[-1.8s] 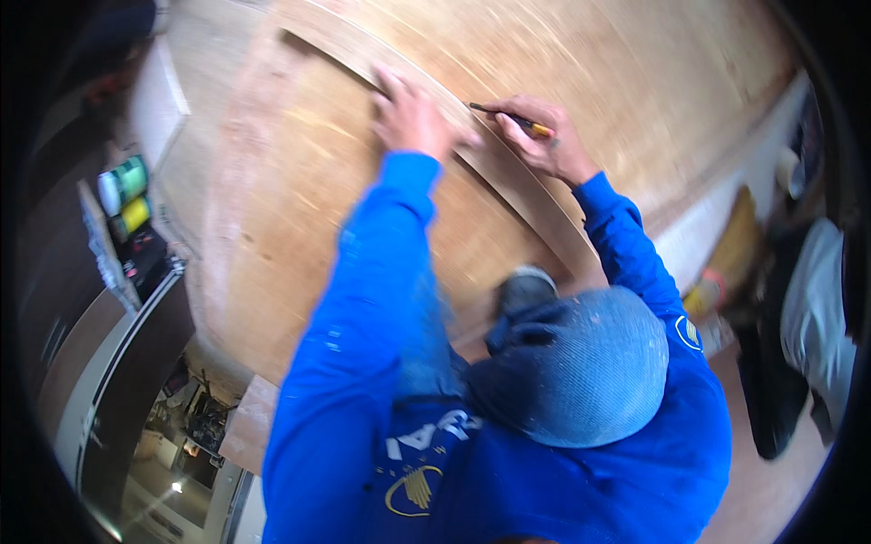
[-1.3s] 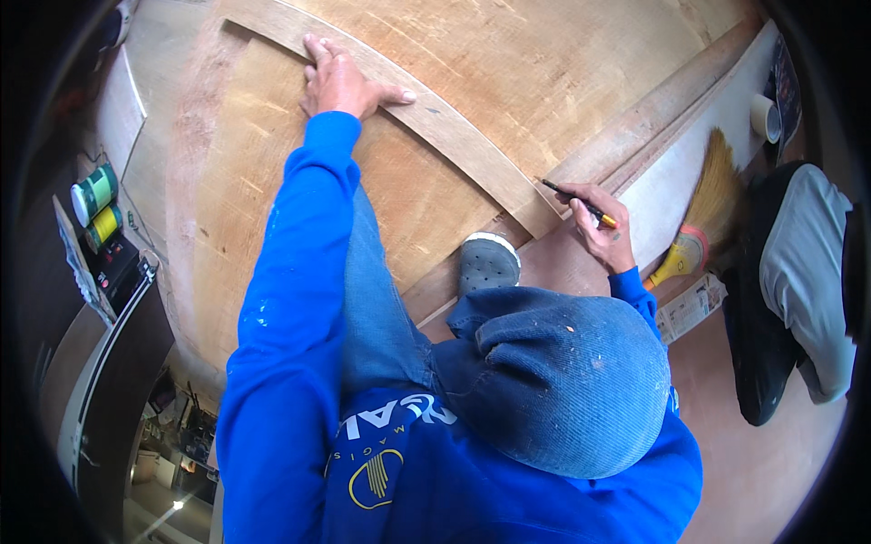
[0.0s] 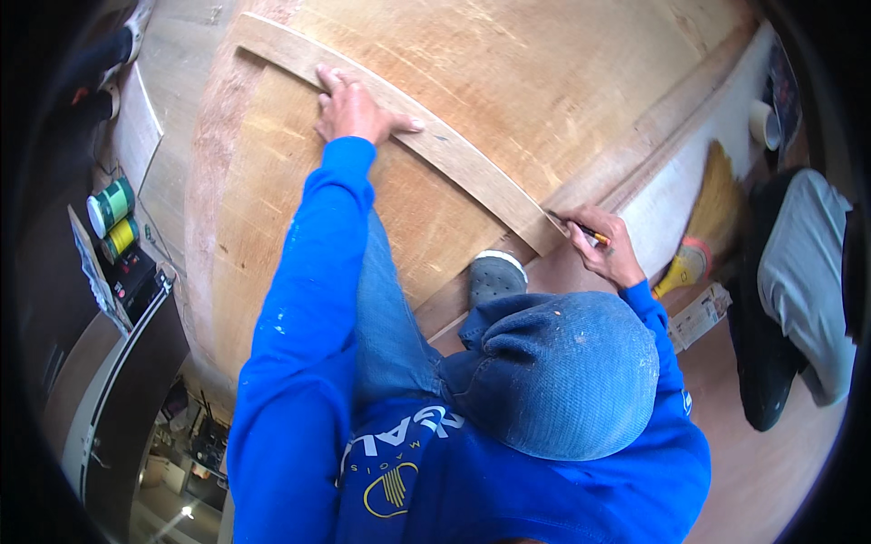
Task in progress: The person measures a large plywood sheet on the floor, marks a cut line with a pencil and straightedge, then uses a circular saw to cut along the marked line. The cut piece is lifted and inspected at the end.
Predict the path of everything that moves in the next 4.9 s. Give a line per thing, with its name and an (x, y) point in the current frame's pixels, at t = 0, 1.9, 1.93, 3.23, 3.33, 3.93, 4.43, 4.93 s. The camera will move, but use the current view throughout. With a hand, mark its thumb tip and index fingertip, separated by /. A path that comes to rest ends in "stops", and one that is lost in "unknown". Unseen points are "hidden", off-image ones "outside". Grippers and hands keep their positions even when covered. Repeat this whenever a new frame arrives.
black and yellow pencil: (578, 227) (323, 308) (324, 313) (580, 160) (568, 158) (568, 140) (565, 147) (561, 160)
narrow wooden straightedge strip: (419, 129) (286, 347) (289, 350) hidden hidden hidden hidden hidden
large plywood sheet: (463, 88) (463, 88) (463, 88) (358, 196) (361, 192) (352, 171) (351, 183) (363, 192)
left hand: (413, 123)/(332, 71) (273, 349)/(272, 330) (277, 348)/(275, 336) (359, 348)/(379, 347) (357, 337)/(380, 336) (348, 316)/(367, 313) (342, 307)/(362, 304) (334, 315)/(355, 316)
right hand: (571, 220)/(562, 208) (372, 323)/(330, 312) (372, 327)/(330, 317) (562, 158)/(570, 176) (554, 161)/(563, 182) (542, 142)/(552, 159) (539, 152)/(548, 166) (535, 166)/(550, 183)

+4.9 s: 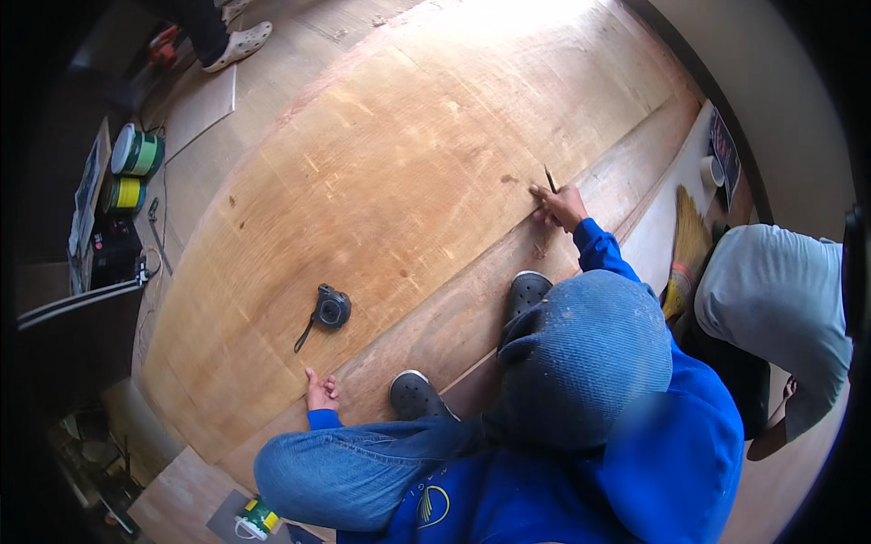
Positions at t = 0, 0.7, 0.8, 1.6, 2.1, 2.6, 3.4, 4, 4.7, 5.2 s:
black and yellow pencil: (551, 181) (578, 251) (588, 274) (629, 310) (627, 310) (652, 302) (631, 319) (614, 313) (699, 278) (708, 274)
large plywood sheet: (388, 190) (426, 161) (428, 160) (425, 161) (432, 162) (443, 160) (429, 154) stops
plywood plank with white face and red-patched back: (671, 211) (671, 211) (671, 211) (671, 211) (671, 211) (671, 209) (665, 214) (679, 209) (685, 238) (676, 256)
left hand: (301, 367)/(325, 376) (243, 188)/(230, 186) (255, 167)/(237, 162) (275, 160)/(250, 147) (277, 168)/(247, 158) (294, 146)/(279, 127) (591, 258)/(580, 258) (612, 282)/(608, 267) (625, 346)/(618, 333) (563, 270)/(555, 272)
right hand: (532, 187)/(543, 206) (571, 256)/(577, 266) (583, 277)/(588, 285) (623, 312)/(635, 302) (621, 315)/(634, 305) (633, 293)/(652, 315) (621, 310)/(619, 323) (602, 316)/(598, 318) (682, 280)/(683, 278) (688, 270)/(690, 275)

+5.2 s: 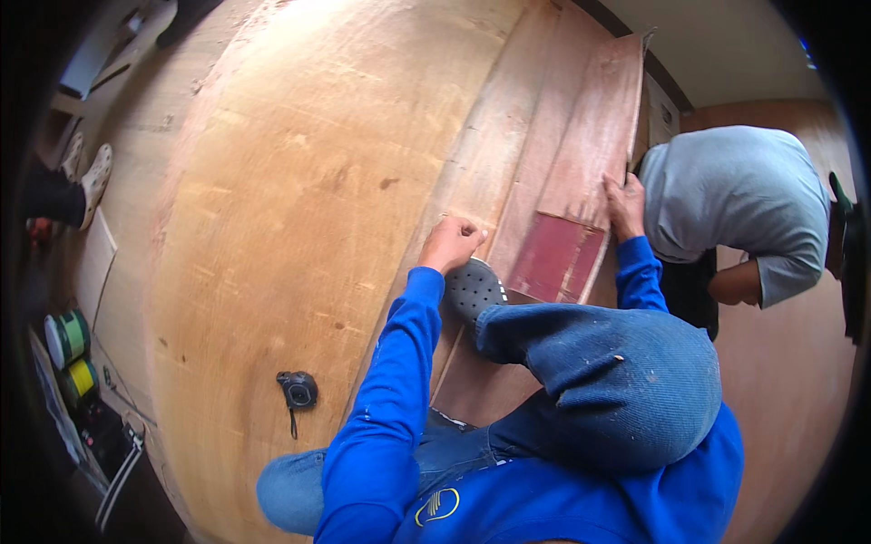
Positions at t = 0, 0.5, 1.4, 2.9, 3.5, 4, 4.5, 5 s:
black and yellow pencil: (627, 169) (587, 183) (511, 211) (397, 252) hidden hidden hidden hidden
large plywood sheet: (306, 184) (306, 184) (306, 184) (293, 268) (298, 277) (309, 258) (322, 202) (317, 200)
plywood plank with white face and red-patched back: (588, 170) (573, 155) (550, 160) (606, 103) stops
left hand: (481, 233)/(475, 236) (415, 216)/(418, 220) (274, 263)/(279, 263) (327, 376)/(285, 371) (373, 335)/(359, 339) (410, 445)/(403, 449) (397, 429)/(396, 433) (356, 458)/(359, 463)
right hand: (605, 174)/(609, 176) (601, 233)/(606, 229) (505, 217)/(509, 220) (410, 258)/(405, 265) (415, 283)/(413, 284) (473, 158)/(480, 174) (475, 168)/(479, 188) (478, 164)/(479, 177)

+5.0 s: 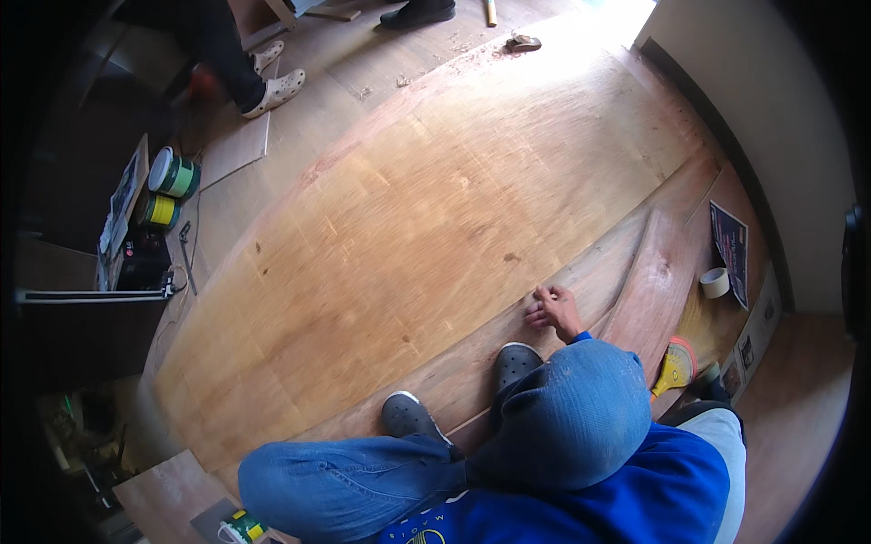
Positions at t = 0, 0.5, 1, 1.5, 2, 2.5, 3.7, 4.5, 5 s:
large plywood sheet: (408, 238) (420, 233) (467, 201) (469, 211) (458, 208) (437, 218) (467, 261) (466, 257) (458, 286)
plywood plank with white face and red-patched back: (657, 283) (657, 283) (657, 283) (657, 283) (657, 283) (657, 283) (624, 364) (608, 364) (586, 373)
left hand: (307, 437)/(307, 442) (343, 167)/(328, 158) (391, 147)/(363, 141) (377, 116)/(370, 127) (365, 104)/(342, 125) (348, 76)/(320, 95) (373, 153)/(360, 166) (379, 172)/(364, 184) (441, 349)/(418, 339)
right hand: (537, 284)/(535, 296) (528, 293)/(523, 305) (514, 302)/(511, 312) (515, 314)/(510, 319) (567, 281)/(550, 283) (569, 286)/(556, 277) (614, 413)/(625, 424) (638, 359)/(626, 373) (630, 339)/(619, 362)

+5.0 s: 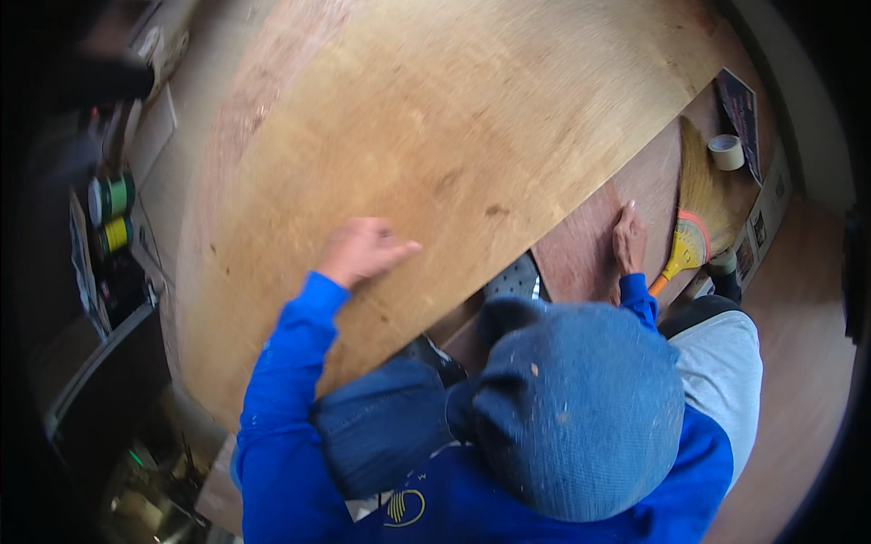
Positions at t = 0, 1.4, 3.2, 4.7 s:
large plywood sheet: (415, 170) (342, 145) (332, 167) (307, 183)
plywood plank with white face and red-patched back: (585, 245) (504, 212) (500, 217) (466, 204)
left hand: (409, 247)/(383, 243) (437, 233)/(442, 236) (471, 189)/(473, 194) (378, 248)/(367, 219)
right hand: (630, 202)/(621, 228) (522, 151)/(535, 166) (563, 194)/(577, 216) (530, 186)/(552, 198)

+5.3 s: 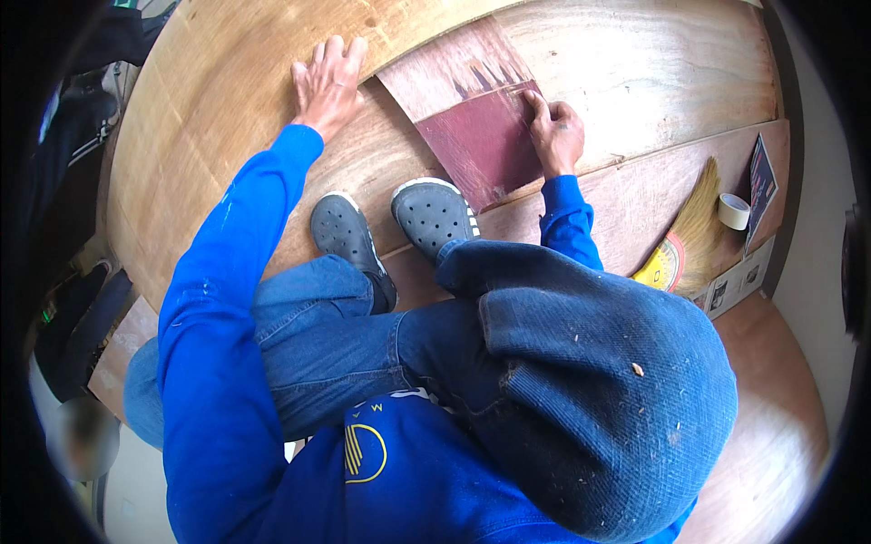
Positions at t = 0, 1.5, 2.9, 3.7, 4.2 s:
large plywood sheet: (245, 75) outside outside outside outside
left hand: (346, 81)/(356, 57) (323, 100)/(300, 78) (262, 68)/(247, 58) (263, 76)/(245, 70) (262, 76)/(249, 75)
right hand: (528, 94)/(541, 119) outside/(533, 11) (540, 39)/(532, 51) (522, 44)/(527, 65) (529, 54)/(529, 68)

